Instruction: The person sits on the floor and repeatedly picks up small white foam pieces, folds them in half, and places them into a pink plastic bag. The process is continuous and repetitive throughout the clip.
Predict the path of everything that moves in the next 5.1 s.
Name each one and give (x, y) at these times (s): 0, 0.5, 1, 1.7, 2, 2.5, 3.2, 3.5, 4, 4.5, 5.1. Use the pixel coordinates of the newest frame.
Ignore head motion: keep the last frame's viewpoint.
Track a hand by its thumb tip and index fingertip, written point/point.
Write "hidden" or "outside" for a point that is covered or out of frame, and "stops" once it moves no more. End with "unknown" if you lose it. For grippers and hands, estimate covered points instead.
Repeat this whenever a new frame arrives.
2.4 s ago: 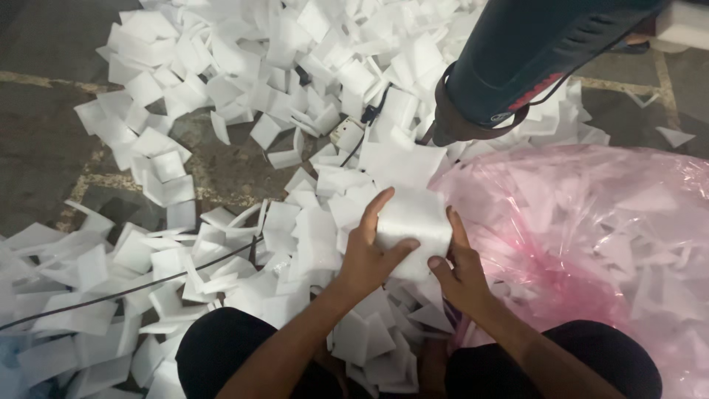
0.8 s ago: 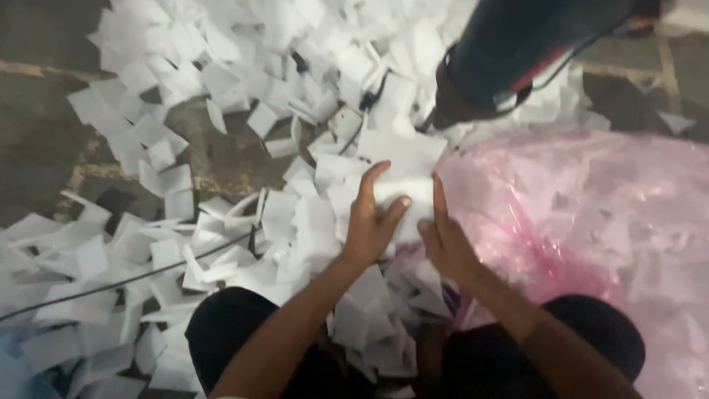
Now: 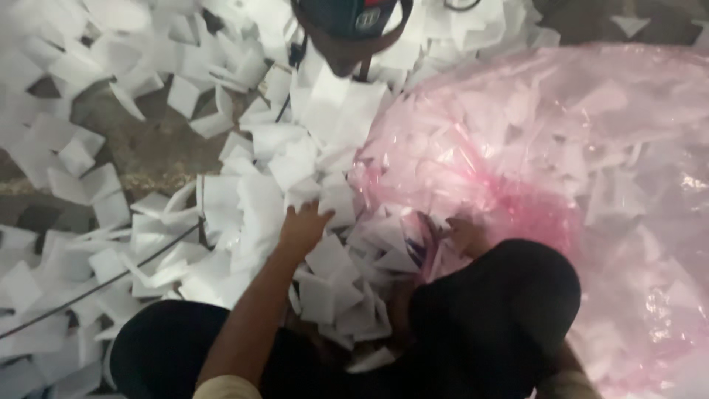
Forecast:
folded white foam piece: hidden hidden hidden (348, 202) (329, 191) (359, 208) (365, 190) (351, 193) (332, 194) (346, 170) (337, 188)
white foam triangle: hidden hidden hidden hidden hidden (465, 194) (487, 126) (413, 182) (367, 176) (382, 139) (366, 164)
left hand: (317, 223)/(331, 210) (329, 234)/(331, 228) (344, 256)/(341, 242) (331, 188)/(337, 178) (318, 196)/(316, 169) (350, 215)/(350, 188) (356, 221)/(342, 170) (335, 209)/(336, 175) (347, 221)/(314, 166) (343, 165)/(328, 122) (344, 194)/(317, 138)
right hand: (441, 228)/(436, 214) (446, 210)/(448, 207) (490, 223)/(481, 219) (567, 171)/(557, 151) (520, 137)/(514, 98) (463, 208)/(460, 190) (488, 132)/(482, 125) (425, 160)/(424, 139) (381, 202)/(379, 158) (401, 143)/(360, 146) (377, 181)/(378, 147)

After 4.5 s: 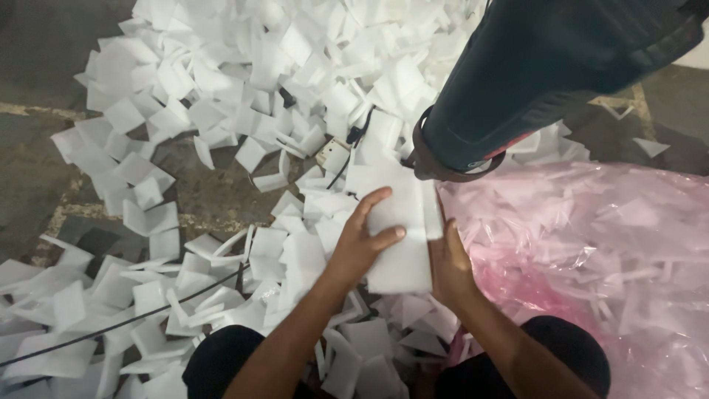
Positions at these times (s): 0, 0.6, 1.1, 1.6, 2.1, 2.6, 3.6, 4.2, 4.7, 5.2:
folded white foam piece: (399, 236) (390, 252) (392, 257) (381, 262) (395, 183) (393, 221) hidden hidden hidden hidden
white foam triangle: (433, 213) (421, 234) (424, 256) (418, 261) (430, 196) (422, 219) hidden hidden hidden hidden
folded white foam piece: hidden hidden hidden hidden hidden hidden hidden (381, 334) (389, 266) (372, 267)
white foam triangle: hidden hidden hidden hidden hidden hidden hidden (478, 314) (483, 261) (424, 256)
left hand: (403, 233)/(391, 193) (402, 260)/(383, 207) (401, 295)/(373, 213) (385, 246)/(366, 211) (397, 163)/(375, 142) (393, 203)/(375, 180) (372, 299)/(371, 284) (366, 329)/(368, 321) (368, 259)/(378, 233) (374, 270)/(360, 238)
right hand: (453, 220)/(410, 215) (427, 251)/(427, 219) (414, 290)/(428, 235) (424, 264)/(415, 236) (442, 184)/(414, 187) (427, 228)/(426, 195) (555, 264)/(560, 242) (494, 302)/(494, 285) (507, 250)/(508, 227) (426, 268)/(432, 253)

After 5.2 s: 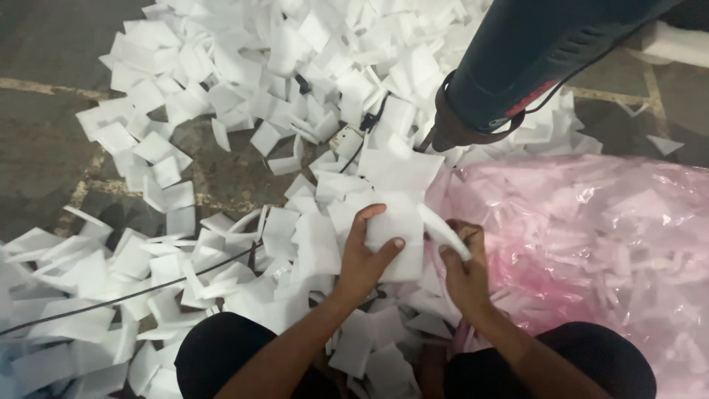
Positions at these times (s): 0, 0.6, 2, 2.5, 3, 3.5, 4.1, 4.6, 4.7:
folded white foam piece: (395, 238) (405, 231) (417, 235) (407, 231) (403, 222) (409, 149) (406, 214) hidden hidden
white foam triangle: (444, 232) (440, 218) (446, 222) (441, 232) (438, 228) (444, 165) (432, 214) hidden hidden
left hand: (398, 241)/(385, 211) (409, 243)/(392, 204) (425, 256)/(413, 206) (416, 260)/(397, 196) (412, 207)/(396, 177) (412, 134)/(392, 116) (415, 206)/(400, 179) (384, 283)/(383, 266) (379, 309)/(382, 290)
right hand: (446, 244)/(453, 229) (441, 240)/(448, 205) (443, 235)/(452, 200) (427, 265)/(445, 212) (443, 228)/(427, 206) (453, 147)/(427, 157) (426, 235)/(440, 197) (583, 209)/(579, 194) (612, 211)/(605, 199)

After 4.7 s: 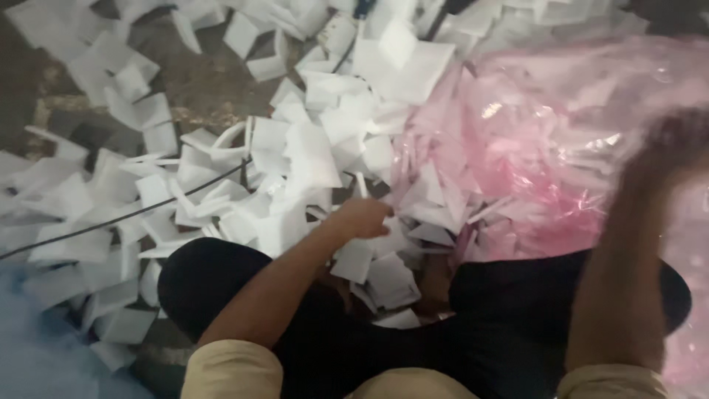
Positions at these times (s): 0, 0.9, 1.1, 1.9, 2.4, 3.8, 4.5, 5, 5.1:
folded white foam piece: hidden (406, 154) (412, 156) (410, 118) (408, 103) (407, 117) (414, 81) (424, 133) (460, 137)
white foam triangle: hidden (481, 140) (472, 144) (452, 95) (447, 77) (448, 119) (451, 87) (451, 120) (483, 126)
left hand: (385, 234)/(388, 215) (397, 166)/(399, 140) (398, 167)/(402, 138) (413, 111)/(403, 75) (415, 84)/(404, 50) (415, 94)/(394, 56) (423, 62)/(400, 28) (404, 122)/(398, 98) (392, 124)/(386, 109)
right hand: (661, 110)/(655, 96) (475, 145)/(487, 122) (477, 145)/(489, 114) (472, 106)/(445, 86) (460, 87)/(445, 65) (462, 119)/(434, 107) (455, 97)/(458, 68) (455, 148)/(465, 105) (514, 141)/(511, 107)

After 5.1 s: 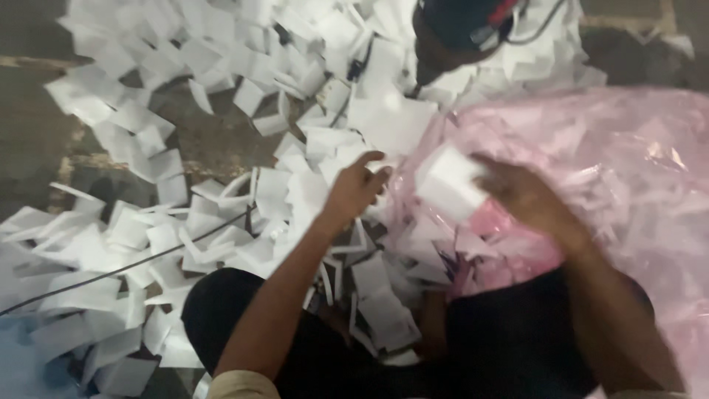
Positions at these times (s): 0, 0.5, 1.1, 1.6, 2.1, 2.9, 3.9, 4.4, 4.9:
folded white foam piece: hidden hidden (396, 217) (401, 179) (393, 196) (396, 160) (385, 196) (391, 129) (389, 123)
white foam triangle: hidden hidden (526, 237) (442, 166) (431, 171) (430, 133) (420, 194) (430, 139) (420, 125)
left hand: (388, 173)/(382, 160) (366, 243)/(371, 226) (402, 214)/(393, 207) (391, 192)/(385, 162) (400, 196)/(383, 165) (404, 145)/(386, 115) (394, 190)/(365, 141) (395, 116)/(370, 86) (395, 108)/(373, 83)
right hand: (498, 186)/(492, 156) (515, 234)/(514, 222) (521, 230)/(519, 201) (444, 202)/(457, 154) (444, 188)/(418, 183) (439, 144)/(425, 125) (418, 213)/(432, 169) (446, 136)/(425, 128) (433, 132)/(420, 114)

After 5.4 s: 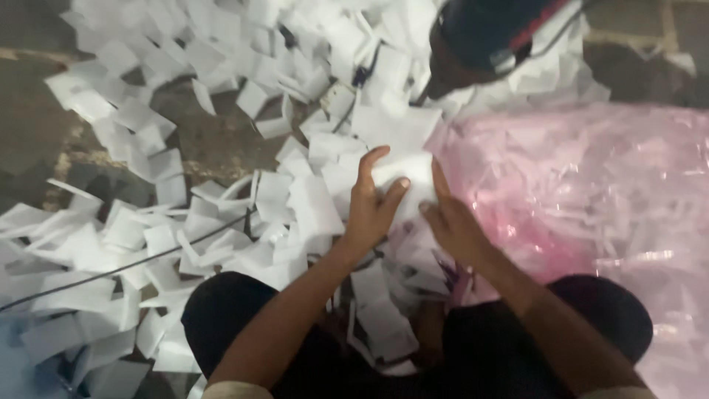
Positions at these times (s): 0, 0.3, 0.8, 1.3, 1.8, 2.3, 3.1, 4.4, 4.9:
folded white foam piece: (403, 185) (624, 148) hidden hidden hidden hidden hidden hidden hidden
folded white foam piece: hidden hidden (377, 293) (381, 274) (412, 201) (403, 205) (407, 145) (396, 177) (399, 113)
white foam triangle: hidden hidden hidden (557, 218) (465, 200) (432, 183) (439, 125) (434, 177) (435, 126)
left hand: (409, 185)/(392, 151) (398, 210)/(388, 184) (374, 273)/(384, 261) (380, 269)/(381, 246) (393, 207)/(392, 175) (413, 225)/(391, 179) (411, 123)/(399, 101) (402, 165)/(383, 129) (404, 96)/(381, 71)
right hand: (426, 209)/(435, 166) (582, 208)/(577, 176) (481, 269)/(472, 251) (564, 231)/(560, 218) (480, 200)/(484, 178) (447, 210)/(436, 182) (455, 127)/(422, 123) (447, 177)/(430, 159) (448, 108)/(423, 111)

